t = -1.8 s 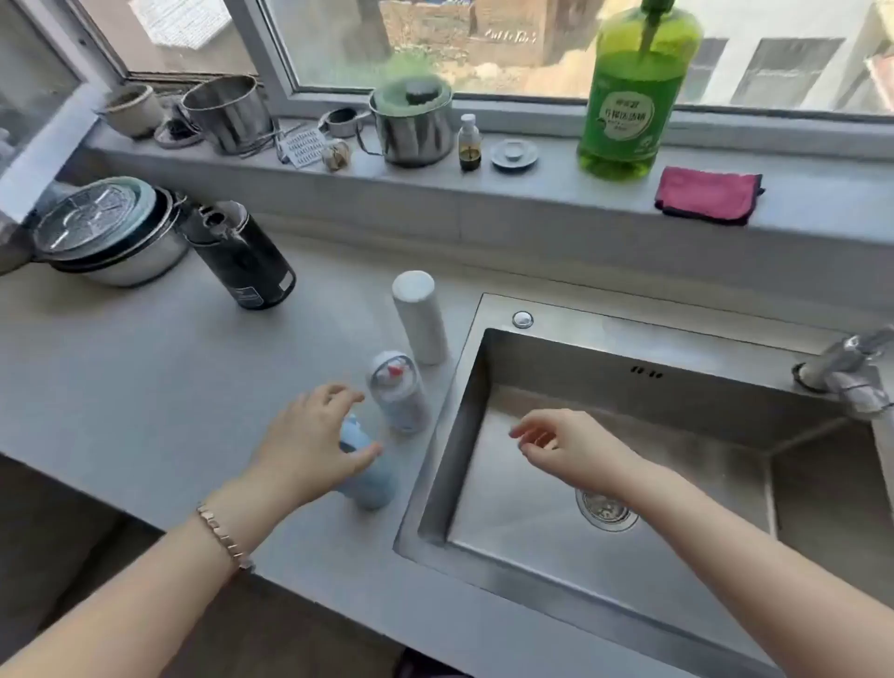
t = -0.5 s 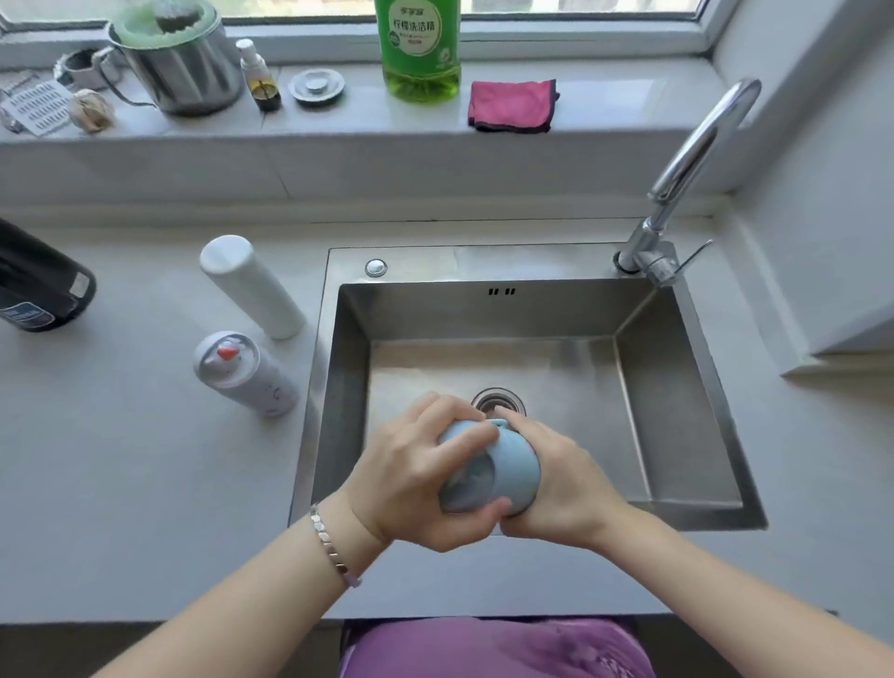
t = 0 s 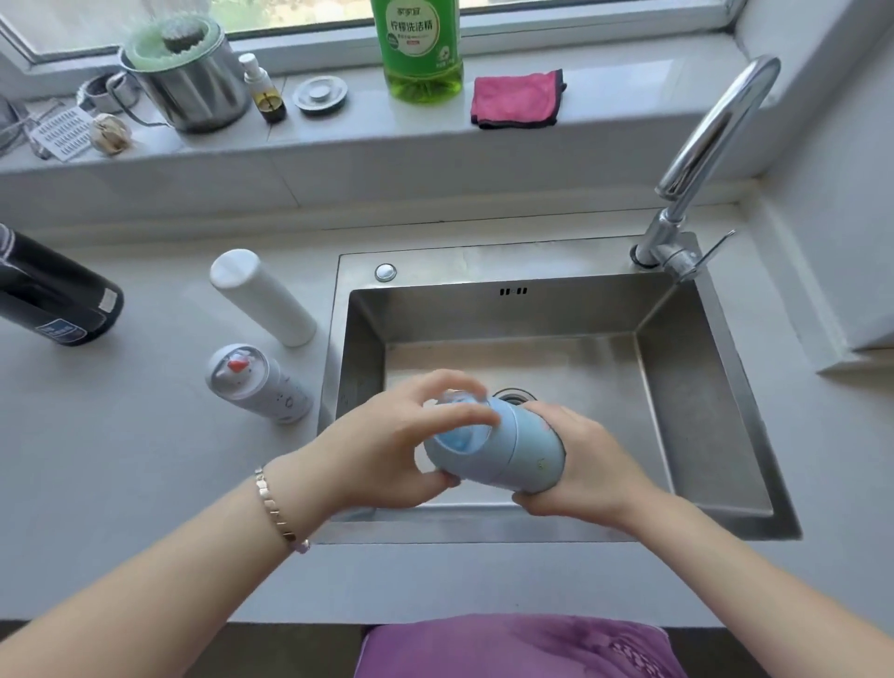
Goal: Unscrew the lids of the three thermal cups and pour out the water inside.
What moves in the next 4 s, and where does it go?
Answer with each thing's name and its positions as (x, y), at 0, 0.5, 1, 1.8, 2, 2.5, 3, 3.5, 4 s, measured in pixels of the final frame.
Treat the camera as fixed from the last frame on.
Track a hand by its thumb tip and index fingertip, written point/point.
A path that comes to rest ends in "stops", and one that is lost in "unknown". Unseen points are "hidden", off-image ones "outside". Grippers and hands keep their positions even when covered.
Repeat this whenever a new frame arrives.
light blue thermal cup body: (534, 453) (539, 452) (547, 438) (625, 418) (660, 423) (308, 457) (250, 480) stops
light blue domed lid: (468, 436) (469, 436) (407, 411) (350, 447) (338, 452) (210, 495) (195, 509) (186, 510) (186, 510)
white cartoon-patterned thermal cup body: (274, 393) (274, 393) (274, 393) (274, 393) (274, 393) (274, 393) (274, 393) (263, 397) (355, 408)
white domed lid with red loop: (237, 372) (237, 372) (237, 372) (237, 372) (237, 372) (237, 372) (237, 372) (229, 371) (266, 399)
left hand: (461, 470)/(496, 417) (487, 482)/(504, 369) (438, 409)/(411, 373) (378, 451)/(348, 415) (365, 454)/(335, 419) (237, 498)/(195, 465) (216, 522)/(199, 470) (133, 415)/(139, 403) (311, 429)/(322, 348)
right hand: (518, 496)/(507, 415) (528, 491)/(506, 412) (549, 477)/(546, 402) (624, 439)/(604, 388) (648, 449)/(631, 393) (306, 504)/(310, 430) (263, 530)/(271, 447) (227, 426)/(238, 365) (309, 459)/(303, 374)

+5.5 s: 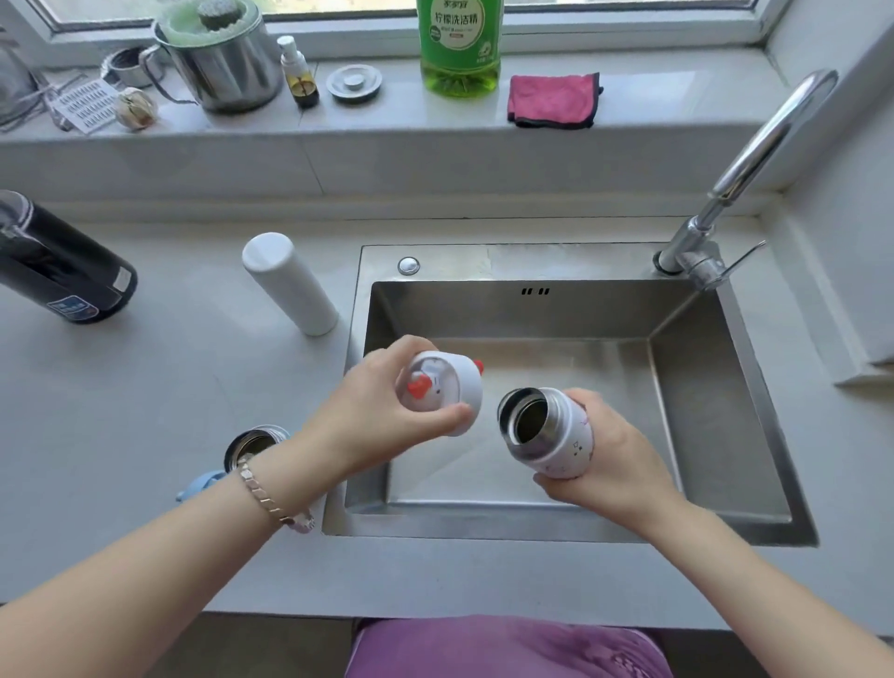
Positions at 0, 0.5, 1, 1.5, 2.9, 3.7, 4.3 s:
white cartoon-patterned thermal cup body: (553, 432) (584, 433) (570, 429) (328, 365) (297, 380) stops
white domed lid with red loop: (441, 390) (344, 379) (296, 353) (227, 389) hidden (244, 422) (244, 422)
tall plain white thermal cup body: (298, 294) (298, 294) (298, 294) (298, 294) (375, 306) (536, 404) (532, 414)
plain white round lid: (268, 254) (268, 254) (268, 254) (268, 254) (339, 283) (481, 391) (415, 384)
left hand: (471, 409)/(448, 361) (375, 396)/(346, 337) (327, 369)/(302, 321) (245, 403)/(233, 365) (342, 297)/(360, 239) (482, 432)/(475, 340) (449, 411)/(440, 337)
right hand: (539, 476)/(546, 399) (598, 461)/(587, 402) (583, 461)/(577, 403) (306, 410)/(323, 355) (352, 352)/(334, 284) (528, 435)/(511, 382) (544, 446)/(537, 392)

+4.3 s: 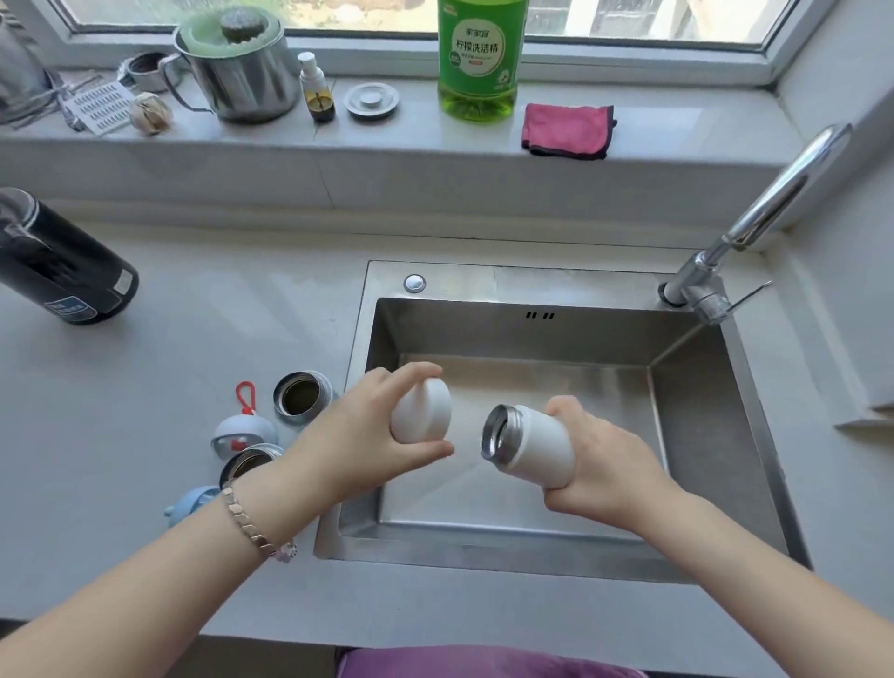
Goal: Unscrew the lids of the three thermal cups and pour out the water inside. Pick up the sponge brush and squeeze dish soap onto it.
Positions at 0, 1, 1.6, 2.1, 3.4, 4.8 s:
tall plain white thermal cup body: (536, 446) (609, 436) (319, 306) (323, 324) stops
plain white round lid: (420, 411) (358, 401) (216, 354) (287, 362) hidden (272, 366)
left hand: (455, 444)/(449, 366) (383, 422)/(366, 354) (229, 363)/(212, 311) (282, 367)/(283, 331) outside (491, 212)/(469, 181)
right hand: (547, 481)/(543, 424) (584, 462)/(577, 409) (304, 335)/(319, 291) (348, 359)/(343, 319) unknown

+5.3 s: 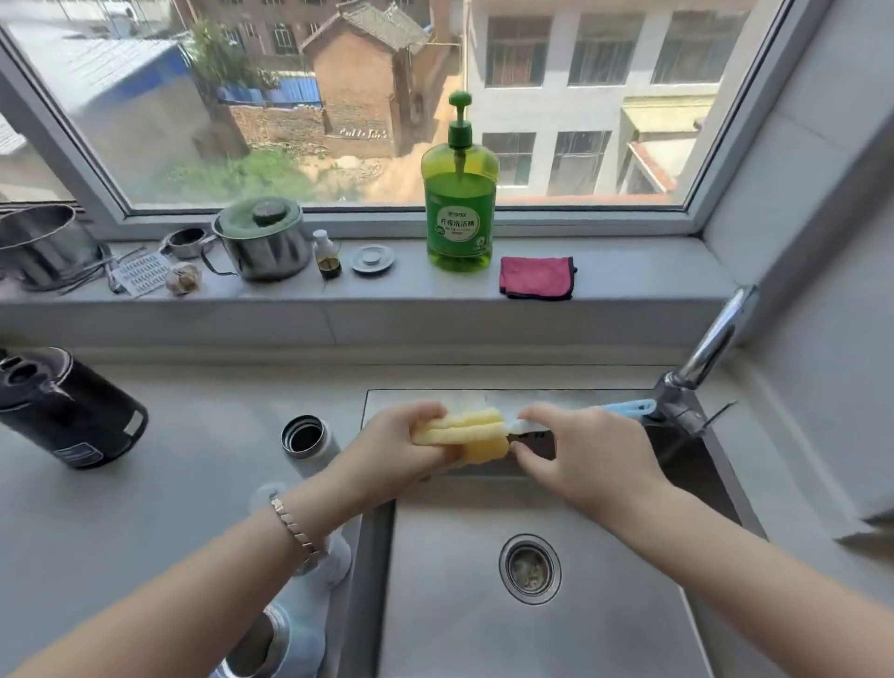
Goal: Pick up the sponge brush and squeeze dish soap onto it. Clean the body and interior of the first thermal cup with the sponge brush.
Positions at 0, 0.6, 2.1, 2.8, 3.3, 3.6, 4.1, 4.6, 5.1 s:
yellow sponge brush with blue handle: (467, 435) (481, 292) (535, 312) (488, 315) (493, 315) (498, 314) (487, 359) (480, 508) (438, 515)
green dish soap pump bottle: (460, 204) (460, 204) (438, 372) (449, 366) (450, 366) (453, 366) (458, 346) (451, 354) (451, 354)
left hand: (461, 454)/(452, 444) (477, 294)/(477, 287) (441, 307)/(451, 293) (466, 272)/(474, 283) (464, 275)/(471, 289) (464, 274)/(470, 287) (461, 314)/(442, 302) (409, 478)/(421, 469) (321, 583)/(306, 501)
right hand: (512, 425)/(512, 400) (514, 302)/(506, 269) (551, 333)/(549, 352) (488, 342)/(481, 354) (494, 342)/(484, 352) (501, 342)/(493, 352) (501, 389)/(502, 362) (460, 516)/(449, 500) (424, 483)/(420, 514)

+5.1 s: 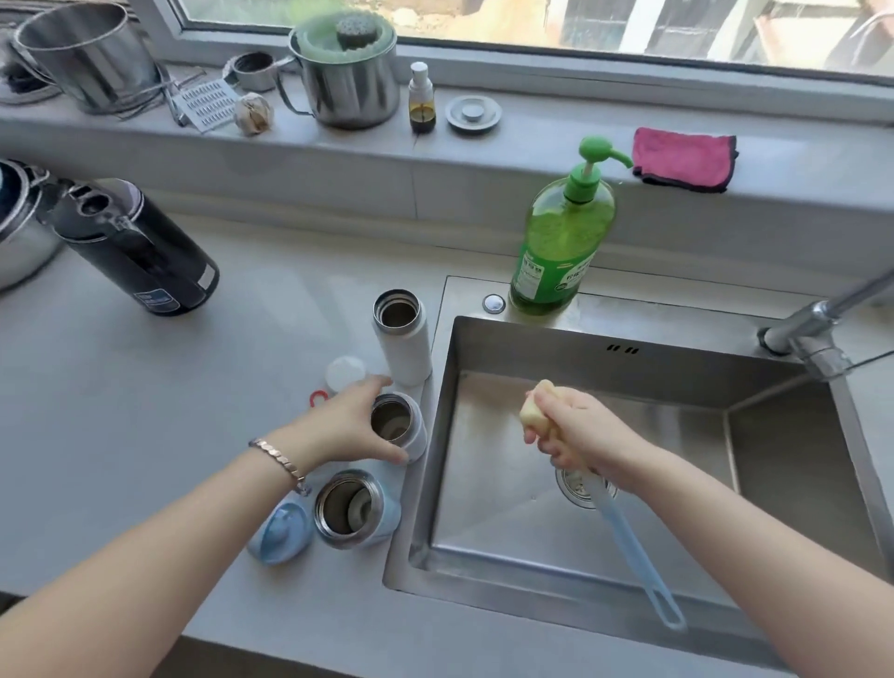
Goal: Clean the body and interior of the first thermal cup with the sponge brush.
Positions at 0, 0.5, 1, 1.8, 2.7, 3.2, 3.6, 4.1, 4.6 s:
white cartoon-patterned thermal cup body: (398, 426) (436, 420) (600, 473) (697, 487) (675, 465) (699, 486) (731, 467) (779, 509) (788, 576)
yellow sponge brush with blue handle: (548, 419) (603, 444) (762, 504) (778, 454) (833, 467) (797, 473) (831, 474) (854, 521) (801, 502)
left hand: (416, 464)/(393, 381) (437, 450)/(431, 390) (643, 487)/(589, 422) (714, 427)/(731, 448) (696, 408)/(689, 423) (773, 442)/(686, 423) (815, 443)/(696, 394) (829, 515)/(747, 484) (798, 586)/(773, 556)
right hand: (534, 383)/(529, 415) (587, 396)/(574, 424) (735, 447)/(745, 485) (806, 485)/(766, 427) (830, 471)/(823, 462) (783, 478)/(795, 485) (806, 483)/(788, 463) (779, 582)/(827, 506) (821, 517)/(771, 538)

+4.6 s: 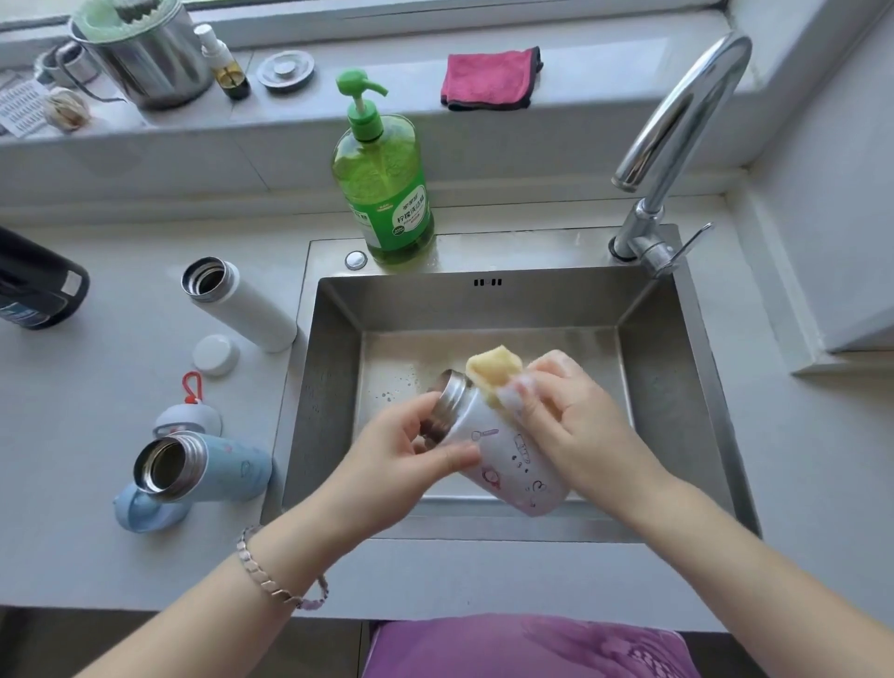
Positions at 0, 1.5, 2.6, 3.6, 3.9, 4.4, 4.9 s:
white cartoon-patterned thermal cup body: (500, 445) (486, 367) (504, 415) (500, 411) (502, 402) (473, 396) (483, 417)
yellow sponge brush with blue handle: (499, 377) (502, 334) (505, 350) (555, 382) (568, 386) (504, 381) (479, 376)
left hand: (485, 449)/(485, 429) (485, 385)/(482, 358) (493, 433)/(466, 421) (492, 432)/(461, 428) (493, 433)/(477, 403) (481, 405)/(462, 408) (492, 422)/(470, 426)
right hand: (495, 385)/(492, 415) (508, 350)/(513, 385) (514, 367)/(508, 383) (545, 382)/(559, 414) (542, 400)/(538, 406) (505, 393)/(488, 362) (493, 400)/(470, 361)

